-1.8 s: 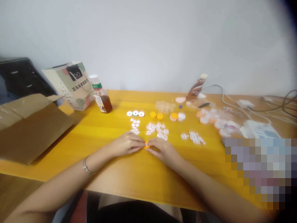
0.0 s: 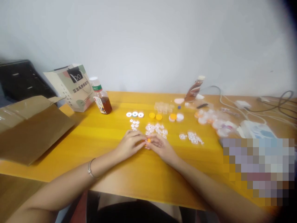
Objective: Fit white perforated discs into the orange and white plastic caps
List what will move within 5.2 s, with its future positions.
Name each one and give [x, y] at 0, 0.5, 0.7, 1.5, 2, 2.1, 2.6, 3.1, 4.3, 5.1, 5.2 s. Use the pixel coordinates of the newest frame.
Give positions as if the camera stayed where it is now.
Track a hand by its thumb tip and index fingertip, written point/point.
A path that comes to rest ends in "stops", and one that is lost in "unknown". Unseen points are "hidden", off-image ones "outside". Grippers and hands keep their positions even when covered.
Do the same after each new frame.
small white perforated disc: hidden hidden hidden hidden hidden hidden hidden hidden [138, 135] [146, 141] [146, 141]
left hand: [146, 142]/[148, 141] [129, 131]/[132, 130] [131, 132]/[132, 131] [130, 131]/[131, 132] [142, 142]/[145, 140] [142, 142]/[145, 141] [141, 144]/[147, 144] [135, 133]/[139, 131] [135, 136]/[135, 137] [142, 141]/[145, 142] [142, 141]/[146, 142]
right hand: [147, 144]/[148, 139] [146, 144]/[147, 138] [146, 145]/[145, 137] [146, 145]/[144, 137] [146, 146]/[144, 136] [146, 145]/[145, 135] [148, 144]/[146, 134] [148, 142]/[147, 133] [148, 141]/[147, 135] [147, 145]/[147, 139] [146, 145]/[146, 139]

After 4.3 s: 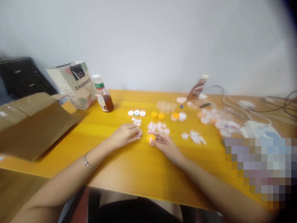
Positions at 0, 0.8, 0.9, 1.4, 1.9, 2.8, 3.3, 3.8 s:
small white perforated disc: [140, 133] [148, 140] [148, 140] [151, 140] [151, 141] [152, 144] [152, 140] [152, 140]
left hand: [137, 135]/[137, 135] [144, 140]/[148, 141] [145, 140]/[148, 141] [143, 143]/[149, 141] [142, 143]/[151, 142] [143, 144]/[151, 143] [144, 142]/[151, 137] [146, 143]/[153, 135]
right hand: [151, 140]/[149, 133] [149, 144]/[149, 138] [149, 144]/[149, 138] [151, 143]/[151, 137] [153, 143]/[154, 136] [152, 144]/[154, 143] [153, 141]/[154, 135] [153, 141]/[152, 134]

